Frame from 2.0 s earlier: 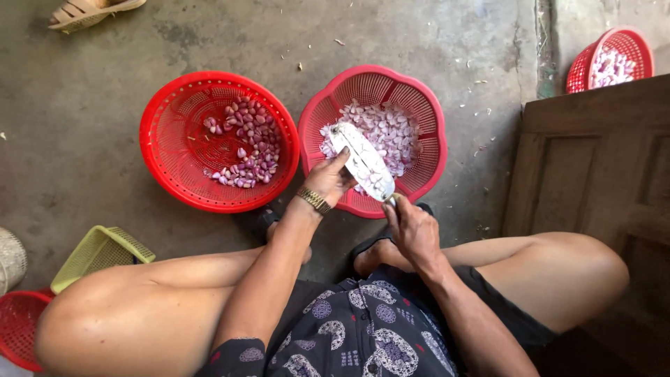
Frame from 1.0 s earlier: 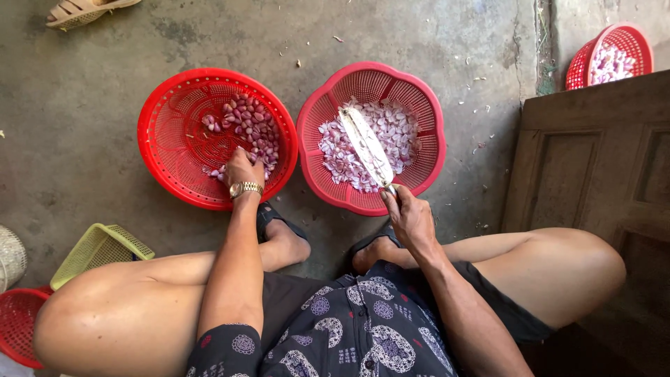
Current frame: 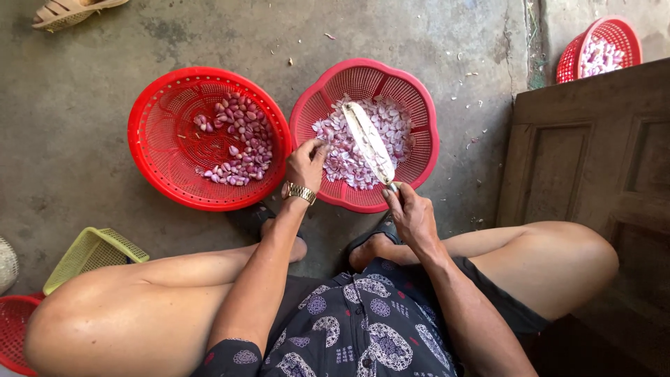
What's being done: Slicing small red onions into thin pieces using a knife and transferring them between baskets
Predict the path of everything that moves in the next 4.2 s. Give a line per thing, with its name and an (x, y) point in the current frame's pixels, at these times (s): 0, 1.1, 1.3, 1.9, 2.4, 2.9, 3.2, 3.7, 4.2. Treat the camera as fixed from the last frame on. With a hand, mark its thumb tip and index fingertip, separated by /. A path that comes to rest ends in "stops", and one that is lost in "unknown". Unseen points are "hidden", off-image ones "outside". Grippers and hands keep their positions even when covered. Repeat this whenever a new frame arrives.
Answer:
wide-bladed slicing knife: (371, 146) (364, 145) (354, 162) (362, 149) (356, 156) (349, 160) (347, 158) (353, 156) (354, 154)
left hand: (325, 146)/(324, 143) (346, 142)/(355, 156) (335, 140)/(338, 153) (347, 145)/(346, 157) (346, 147)/(345, 155) (326, 149)/(332, 144) (328, 149)/(332, 141) (337, 147)/(340, 154) (341, 143)/(348, 141)
right hand: (385, 192)/(395, 201) (381, 193)/(388, 195) (377, 205)/(384, 202) (382, 196)/(388, 193) (378, 201)/(384, 196) (376, 205)/(381, 201) (373, 204)/(378, 203) (377, 201)/(384, 198) (378, 200)/(387, 200)

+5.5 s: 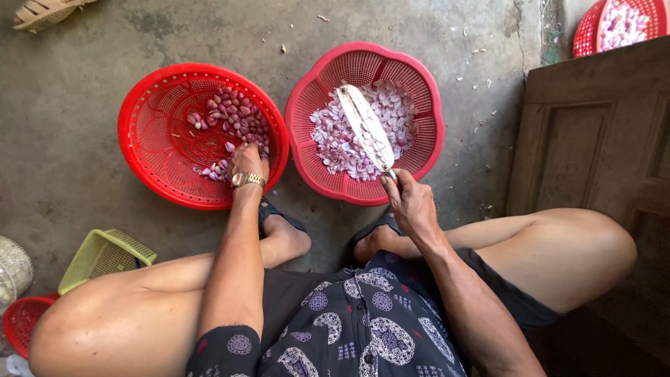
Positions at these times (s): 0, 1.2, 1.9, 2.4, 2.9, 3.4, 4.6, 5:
wide-bladed slicing knife: (367, 130) (360, 141) (350, 152) (358, 144) (372, 133) (355, 149) (366, 127) (362, 127)
left hand: (265, 155)/(261, 154) (312, 120)/(326, 130) (327, 139)/(330, 143) (341, 134)/(347, 146) (364, 151)/(364, 153) (339, 133)/(340, 139) (357, 144)/(345, 138) (383, 156)/(376, 143)
right hand: (385, 180)/(393, 186) (383, 189)/(392, 190) (377, 197)/(385, 195) (383, 192)/(391, 190) (390, 185)/(397, 180) (381, 195)/(388, 189) (389, 179)/(401, 172) (387, 181)/(398, 170)

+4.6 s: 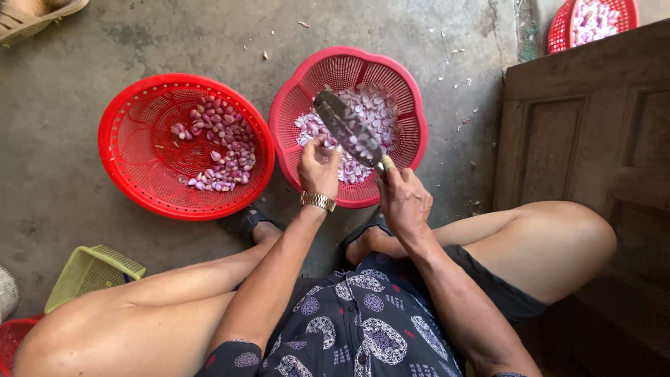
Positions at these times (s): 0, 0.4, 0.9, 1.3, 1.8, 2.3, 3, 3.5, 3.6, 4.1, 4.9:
left hand: (343, 147)/(330, 141) (368, 157)/(361, 145) (330, 151)/(330, 144) (348, 146)/(346, 144) (360, 152)/(359, 144) (330, 130)/(323, 123) (339, 157)/(342, 151) (239, 171)/(238, 161) (240, 167)/(233, 158) (230, 135)/(232, 133) (328, 146)/(339, 155)

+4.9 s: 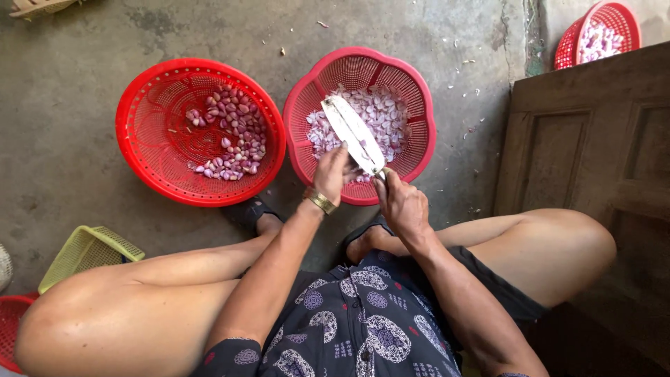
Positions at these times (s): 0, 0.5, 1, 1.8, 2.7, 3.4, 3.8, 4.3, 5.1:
wide-bladed slicing knife: (355, 136) (352, 144) (346, 154) (353, 151) (365, 136) (357, 140) (364, 135) (359, 137) (346, 152)
left hand: (338, 144)/(348, 154) (341, 135)/(346, 144) (328, 132)/(330, 138) (333, 137)/(336, 148) (263, 126)/(258, 122) (236, 124)/(239, 119) (315, 134)/(320, 134) (335, 133)/(345, 147) (327, 130)/(329, 141)
right hand: (375, 184)/(382, 174) (375, 190)/(381, 183) (373, 199)/(379, 190) (378, 195)/(385, 189) (381, 184)/(391, 188) (376, 184)/(382, 184) (382, 183)/(390, 185) (378, 186)/(386, 177) (373, 197)/(379, 190)

